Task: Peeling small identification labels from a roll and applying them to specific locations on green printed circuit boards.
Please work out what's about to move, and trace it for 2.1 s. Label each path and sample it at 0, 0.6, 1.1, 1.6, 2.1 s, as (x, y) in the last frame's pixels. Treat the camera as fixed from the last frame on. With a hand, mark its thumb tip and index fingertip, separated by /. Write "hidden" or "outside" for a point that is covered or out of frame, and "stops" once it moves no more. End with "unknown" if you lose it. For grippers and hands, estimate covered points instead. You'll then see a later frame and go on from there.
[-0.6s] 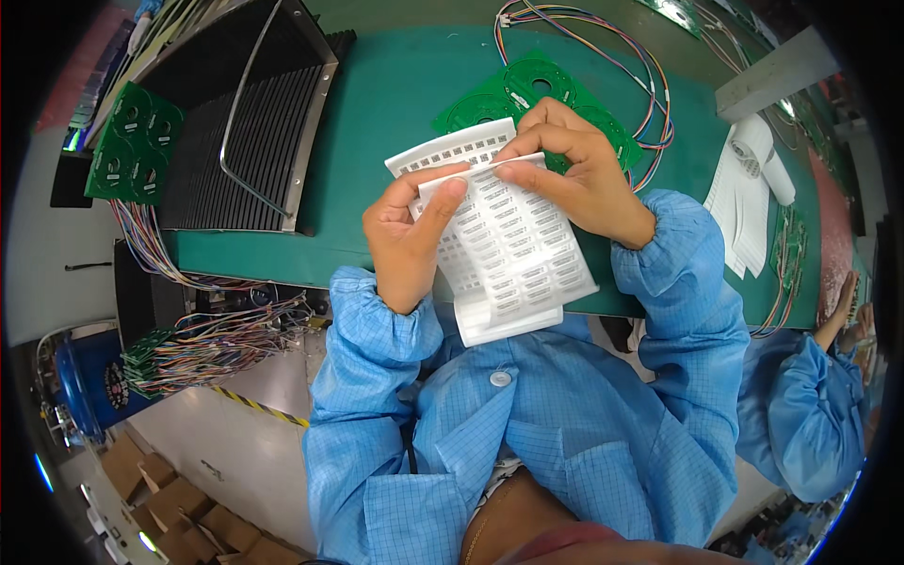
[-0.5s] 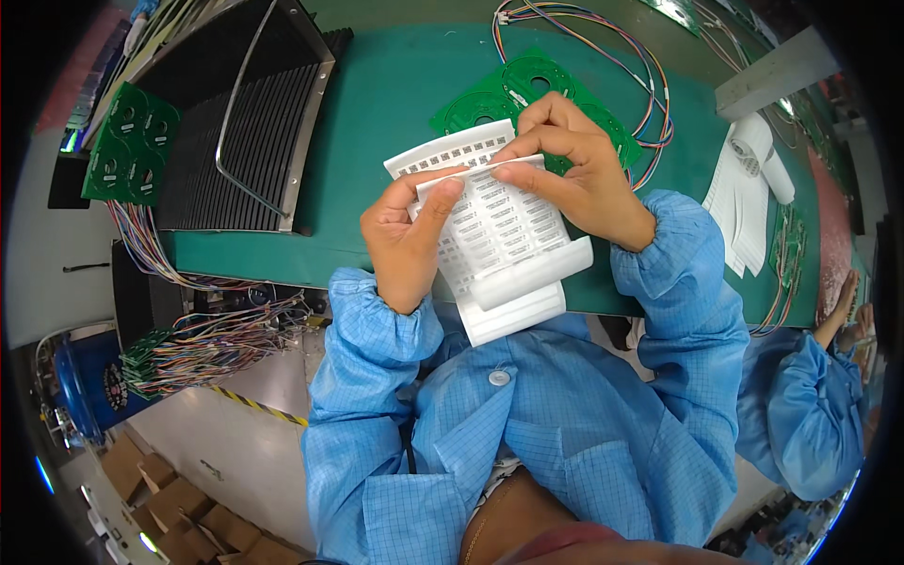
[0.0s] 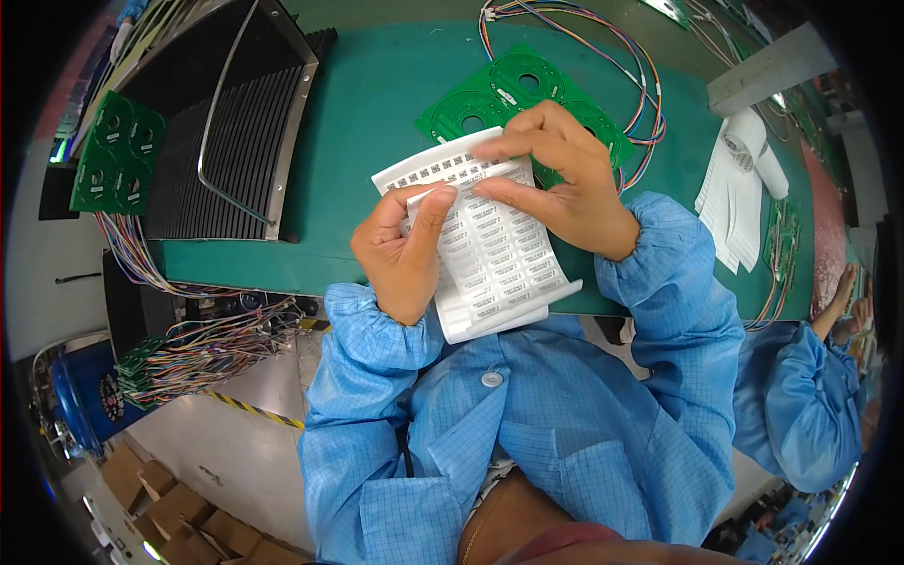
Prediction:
white label sheets: (480, 240) (487, 251) (460, 253) (470, 244) (464, 255)
small white identification label: (472, 185) (487, 203) (608, 150) (601, 141) (592, 129)
left hand: (446, 194)/(443, 186) (437, 201)/(440, 197) (397, 212)/(413, 200) (410, 201)/(427, 206) (423, 209)/(434, 206)
right hand: (492, 190)/(492, 161) (518, 183)/(523, 172) (614, 144)/(619, 141) (553, 145)/(545, 122) (457, 208)/(455, 192)

